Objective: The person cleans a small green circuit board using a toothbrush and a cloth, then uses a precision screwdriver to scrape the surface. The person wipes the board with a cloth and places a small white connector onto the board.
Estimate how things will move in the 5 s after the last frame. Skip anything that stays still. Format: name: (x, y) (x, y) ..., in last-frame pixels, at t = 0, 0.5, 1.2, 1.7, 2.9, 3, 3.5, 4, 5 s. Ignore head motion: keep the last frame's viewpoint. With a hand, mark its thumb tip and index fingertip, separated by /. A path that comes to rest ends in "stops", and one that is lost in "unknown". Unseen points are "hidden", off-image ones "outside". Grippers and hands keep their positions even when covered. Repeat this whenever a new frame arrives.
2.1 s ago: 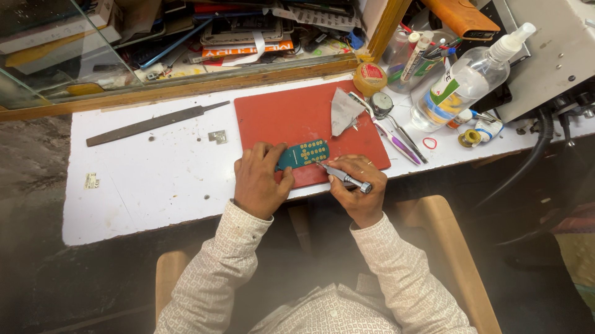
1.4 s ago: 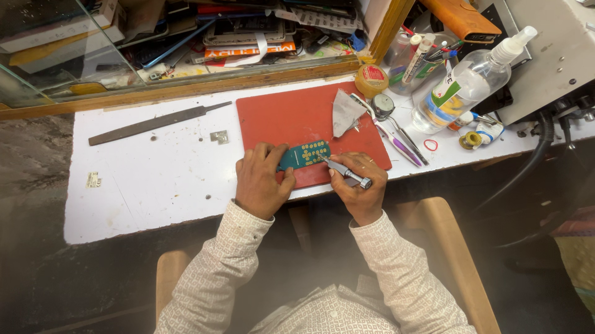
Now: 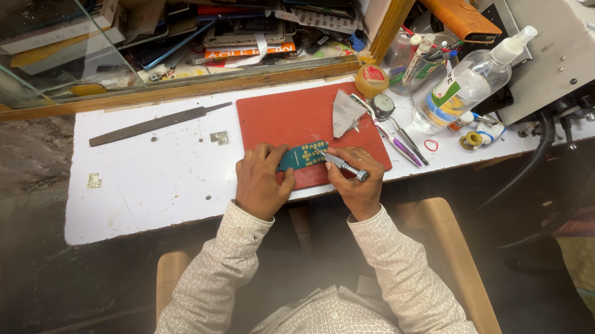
precision screwdriver: (344, 165) (347, 165) (344, 165) (345, 165) (351, 172) (349, 172) (352, 176) stops
right hand: (330, 164)/(331, 150) (332, 162)/(335, 149) (333, 162)/(335, 150) (333, 163)/(335, 151) (338, 170)/(339, 156) (337, 171)/(338, 157) (340, 176)/(341, 163) stops

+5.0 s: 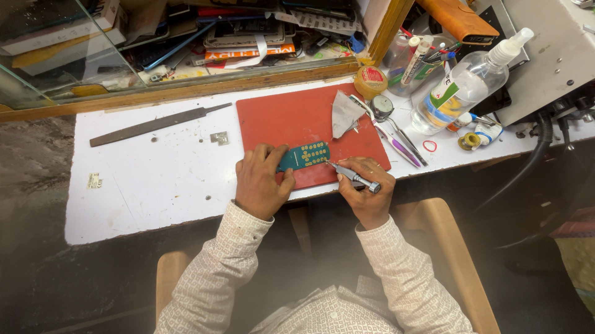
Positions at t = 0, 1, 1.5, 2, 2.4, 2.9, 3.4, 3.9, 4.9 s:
right hand: (343, 175)/(343, 162) (345, 174)/(346, 162) (345, 173)/(346, 162) (345, 174)/(346, 162) (344, 168)/(345, 155) (344, 168)/(345, 155) (343, 168)/(344, 155) (341, 169)/(342, 156) (341, 163)/(343, 150)

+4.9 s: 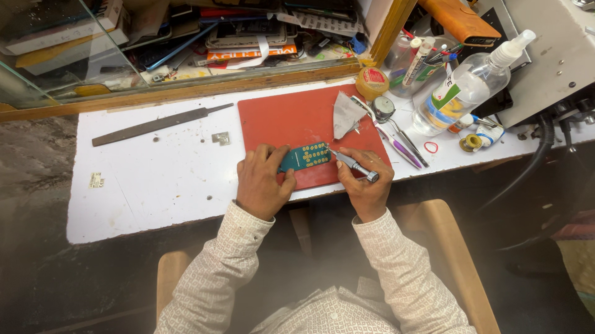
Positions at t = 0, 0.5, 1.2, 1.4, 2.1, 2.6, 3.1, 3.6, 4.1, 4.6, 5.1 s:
precision screwdriver: (352, 164) (352, 164) (350, 164) (350, 165) (349, 166) (349, 166) (372, 135) (338, 110) (346, 114) stops
left hand: (290, 173)/(287, 149) (291, 173)/(287, 149) (290, 173)/(287, 149) (290, 173)/(287, 149) (290, 173)/(287, 149) (290, 173)/(287, 149) (282, 167)/(286, 159) (289, 169)/(287, 160) (291, 169)/(283, 148) (274, 155)/(265, 137) (228, 141)/(218, 133)
right hand: (342, 162)/(344, 149) (341, 162)/(343, 149) (340, 163)/(342, 150) (339, 163)/(341, 149) (338, 163)/(340, 150) (338, 164)/(340, 151) (356, 135)/(359, 120) (345, 112)/(346, 101) (346, 153)/(346, 139) stops

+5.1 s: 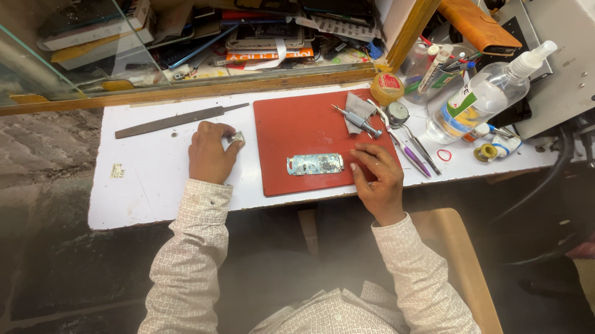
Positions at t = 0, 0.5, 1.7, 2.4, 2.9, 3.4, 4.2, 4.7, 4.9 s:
small silver metal plate: (237, 138) (229, 140) (331, 178) (328, 186) (330, 188) (337, 191) (348, 160) (334, 166) (332, 164)
left hand: (241, 145)/(232, 136) (238, 143)/(231, 135) (314, 182)/(325, 189) (319, 186)/(322, 187) (319, 185)/(320, 193) (318, 183)/(327, 199) (308, 177)/(299, 157) (312, 180)/(296, 163) (321, 183)/(302, 169)
right hand: (354, 165)/(355, 151) (355, 165)/(356, 151) (339, 186)/(342, 170) (333, 195)/(341, 174) (331, 197)/(351, 164) (349, 190)/(350, 183) (352, 163)/(350, 148) (344, 168)/(346, 158) (340, 167)/(344, 156)

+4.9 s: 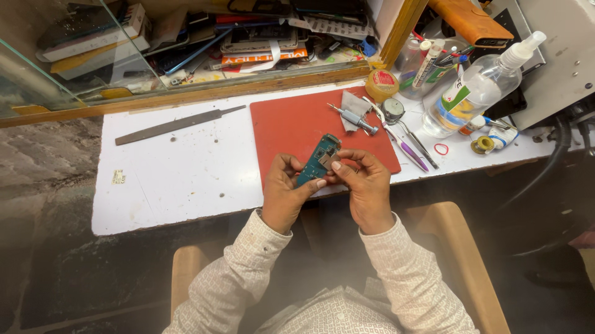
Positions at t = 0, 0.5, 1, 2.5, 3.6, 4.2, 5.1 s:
green circuit board: (318, 163) (321, 168) (318, 178) (323, 181) (315, 158) stops
left hand: (319, 181)/(299, 168) (325, 186)/(316, 157) (311, 170)/(316, 165) (317, 174)/(321, 174) (312, 172)/(314, 157) (313, 174)/(311, 152) (311, 175)/(313, 160)
right hand: (337, 165)/(340, 155) (337, 166)/(340, 157) (326, 182)/(332, 159) (331, 183)/(343, 168) (330, 166)/(334, 154) (328, 169)/(329, 156) (330, 172)/(331, 160)

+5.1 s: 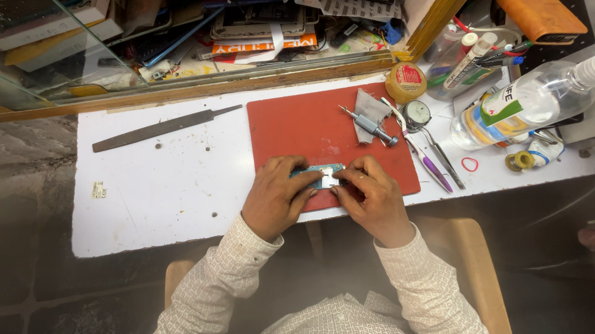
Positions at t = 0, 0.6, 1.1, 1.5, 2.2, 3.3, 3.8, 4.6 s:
green circuit board: (316, 177) (317, 178) (317, 180) (319, 178) (319, 176) (325, 173) (327, 173) (331, 170)
small silver metal plate: (329, 178) (330, 179) (329, 180) (328, 177) (327, 180) (343, 177) (353, 172) (349, 171)
left hand: (313, 191)/(317, 174) (315, 193)/(317, 174) (313, 193)/(306, 167) (319, 190)/(317, 167) (323, 182)/(320, 168) (325, 175)/(321, 174) (325, 174)/(323, 169) (338, 175)/(334, 171)
right hand: (336, 188)/(338, 175) (338, 189)/(337, 174) (337, 190)/(338, 174) (336, 187)/(338, 174) (332, 188)/(339, 178) (352, 186)/(356, 184) (353, 179)/(360, 179) (349, 178)/(356, 175)

